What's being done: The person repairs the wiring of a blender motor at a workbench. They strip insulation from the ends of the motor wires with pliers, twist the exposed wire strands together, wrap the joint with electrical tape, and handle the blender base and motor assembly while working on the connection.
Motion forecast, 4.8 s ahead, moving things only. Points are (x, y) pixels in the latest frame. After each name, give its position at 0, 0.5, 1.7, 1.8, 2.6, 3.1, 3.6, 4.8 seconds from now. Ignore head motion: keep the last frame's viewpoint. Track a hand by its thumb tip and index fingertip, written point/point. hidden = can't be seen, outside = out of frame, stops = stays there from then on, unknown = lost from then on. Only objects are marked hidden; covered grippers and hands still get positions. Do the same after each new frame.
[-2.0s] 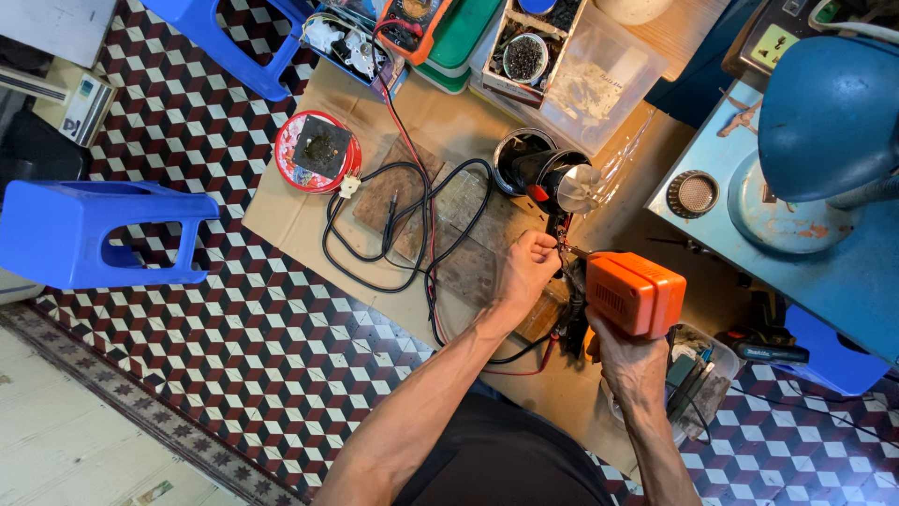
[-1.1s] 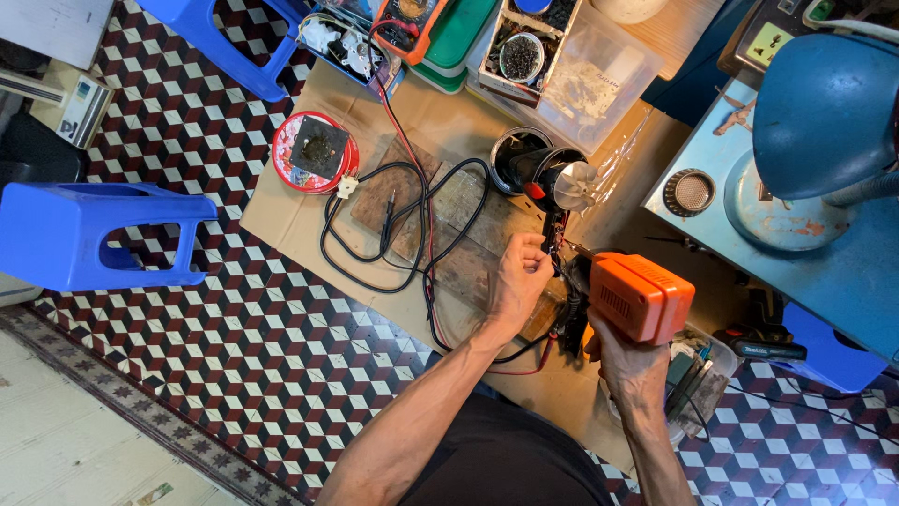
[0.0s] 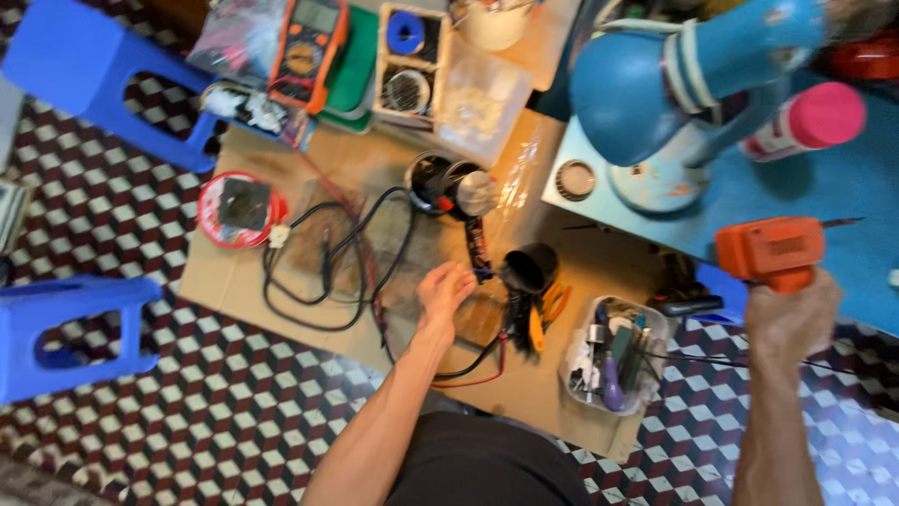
orange soldering gun: (773, 253) (758, 233) (712, 239) stops
black power cord: (393, 264) (395, 265) (398, 255) (397, 256) (398, 251) (403, 250) (435, 259) (439, 267)
left hand: (460, 262)/(457, 259) (476, 258)/(467, 253) (457, 271)/(458, 270) (473, 281)/(475, 279) (487, 283)/(481, 280) (469, 276)/(463, 274) (470, 273)/(467, 274) (482, 284)/(483, 292)
right hand: (773, 286)/(795, 277) (755, 281)/(779, 268) (496, 312)/(503, 300) (493, 313)/(500, 297) (500, 324)/(496, 315) (505, 350)/(505, 343) (538, 364)/(526, 364) (513, 307)/(504, 309)

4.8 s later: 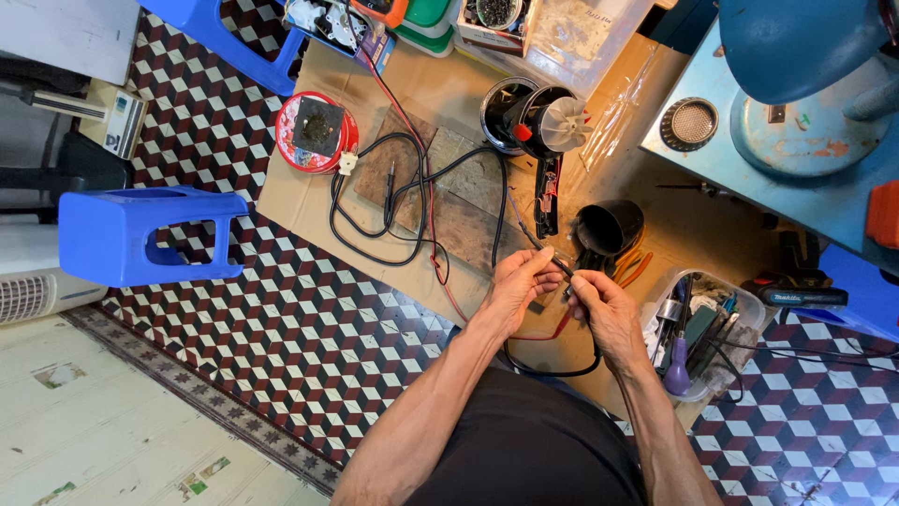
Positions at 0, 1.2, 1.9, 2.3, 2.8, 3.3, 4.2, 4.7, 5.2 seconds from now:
left hand: (546, 250)/(546, 258) (554, 267)/(543, 250) (548, 263)/(547, 251) (549, 253)/(552, 257) (553, 258)/(543, 261) (548, 262)/(539, 266) (550, 264)/(549, 270) (548, 264)/(546, 269) (553, 284)/(554, 287)
right hand: (578, 280)/(566, 281) (575, 284)/(563, 287) (574, 285)/(564, 288) (579, 285)/(564, 289) (610, 321)/(577, 320) (615, 367)/(592, 355) (581, 360)/(584, 351) (576, 368)/(581, 357) (565, 369)/(570, 359)

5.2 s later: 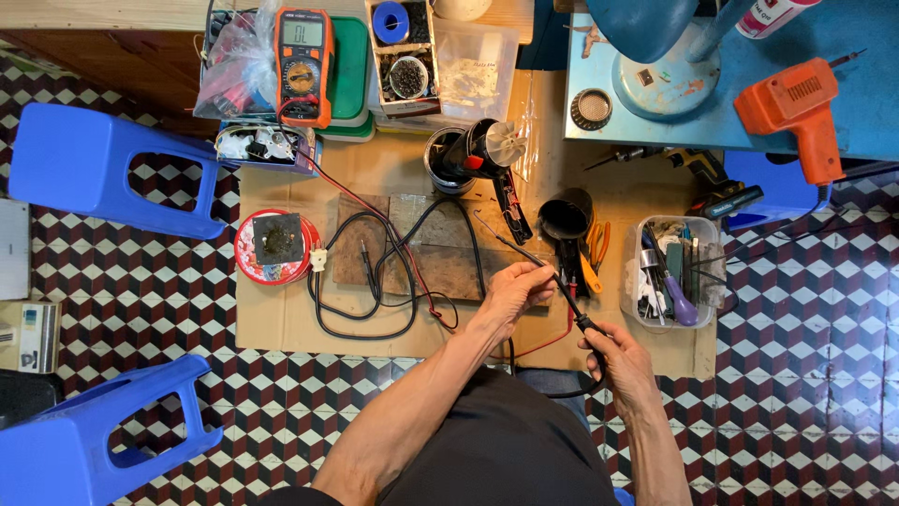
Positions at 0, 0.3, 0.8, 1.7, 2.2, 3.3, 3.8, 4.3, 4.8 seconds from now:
black power cord: (476, 250) (476, 250) (478, 249) (475, 251) (475, 247) (472, 242) (473, 238) (472, 224) (471, 228)
left hand: (546, 265)/(547, 269) (545, 266)/(546, 272) (539, 267)/(546, 276) (528, 257)/(531, 267) (521, 248)/(524, 252) (518, 266)/(519, 250) (510, 258)/(515, 245) (507, 248)/(512, 240) (509, 246)/(512, 239)
right hand: (590, 332)/(589, 326) (586, 334)/(583, 327) (581, 337)/(578, 328) (559, 327)/(563, 320) (543, 275)/(539, 272) (540, 269)/(533, 267) (531, 264)/(523, 258) (525, 256)/(516, 255) (522, 253)/(516, 252)

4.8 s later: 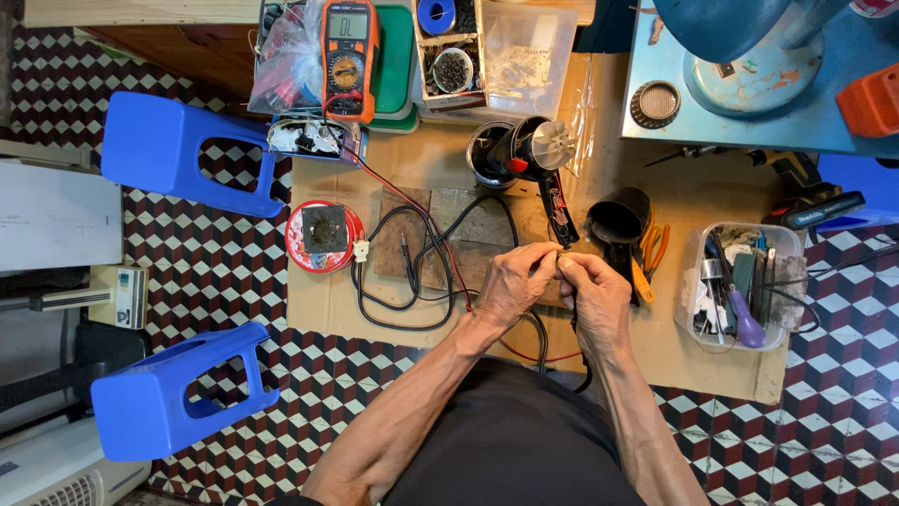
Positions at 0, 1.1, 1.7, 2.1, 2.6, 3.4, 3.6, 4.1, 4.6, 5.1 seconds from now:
black power cord: (513, 233) (524, 259) (529, 258) (544, 259) (547, 253) (538, 256) (533, 257) (529, 255) (524, 252) (520, 249)
yellow box cutter: (641, 281) (641, 281) (641, 281) (641, 281) (641, 281) (641, 281) (641, 281) (635, 265) (597, 278) (597, 278)
purple-handled screwdriver: (744, 320) (744, 320) (744, 320) (743, 311) (734, 313) (729, 306) stops
left hand: (552, 255)/(556, 247) (572, 280)/(585, 280) (592, 289)/(590, 292) (585, 290)/(583, 296) (587, 289)/(580, 285) (581, 287)/(575, 287) (578, 285)/(572, 285) (575, 285)/(569, 278) stops
right hand: (566, 262)/(560, 261) (591, 288)/(590, 280) (712, 358)/(718, 348) (735, 322)/(750, 307) (738, 332)/(744, 308) (757, 311)/(765, 292) (752, 311)/(762, 294) (626, 260)/(640, 260) (610, 292)/(609, 274) (622, 256)/(624, 260)

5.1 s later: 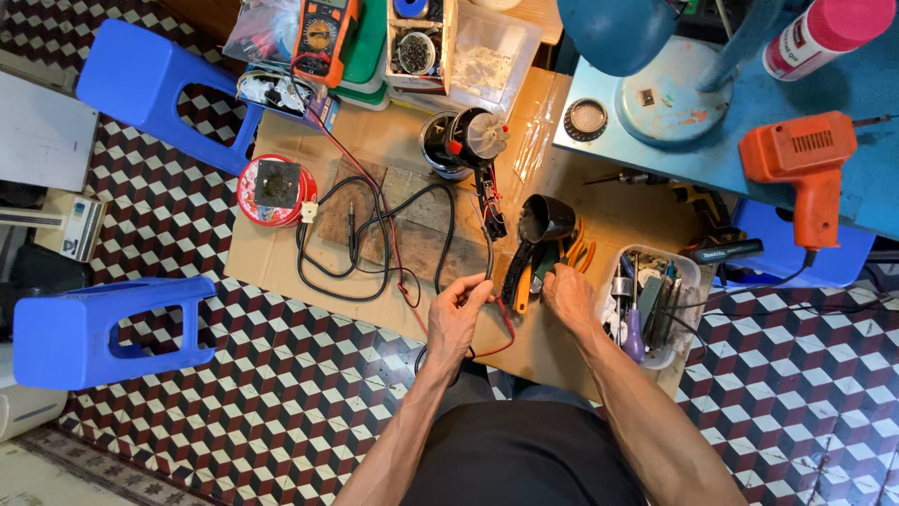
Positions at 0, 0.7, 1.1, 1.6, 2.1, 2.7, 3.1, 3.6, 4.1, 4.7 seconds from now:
dark green utility knife: (546, 259) (557, 274) (570, 308) (562, 317) (551, 313) (557, 313) (559, 295) (568, 289) (589, 295) (536, 297)
left hand: (486, 285)/(489, 276) (492, 287)/(496, 279) (497, 285)/(498, 278) stops
right hand: (548, 268)/(551, 274) (548, 287)/(566, 291) (595, 302)/(580, 311) (560, 301)/(570, 312) (548, 276)/(532, 281) (564, 306)/(547, 297) (571, 303)/(555, 293) (579, 298)/(576, 309) (592, 317)/(586, 296) (527, 308)/(528, 280)

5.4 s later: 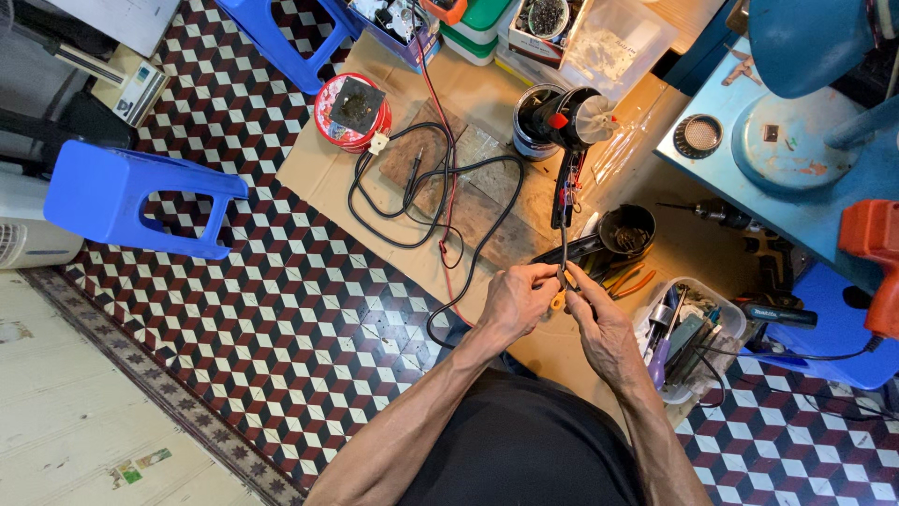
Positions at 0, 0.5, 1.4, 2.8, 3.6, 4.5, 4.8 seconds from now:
dark green utility knife: (579, 301) (580, 300) (589, 329) (592, 328) (583, 313) (581, 315) (599, 318)
right hand: (570, 298)/(568, 266) (576, 289)/(569, 265) (585, 281)/(566, 264) (594, 280)/(573, 259) (579, 288)/(575, 262) (574, 290)/(566, 269) (583, 280)/(569, 262)

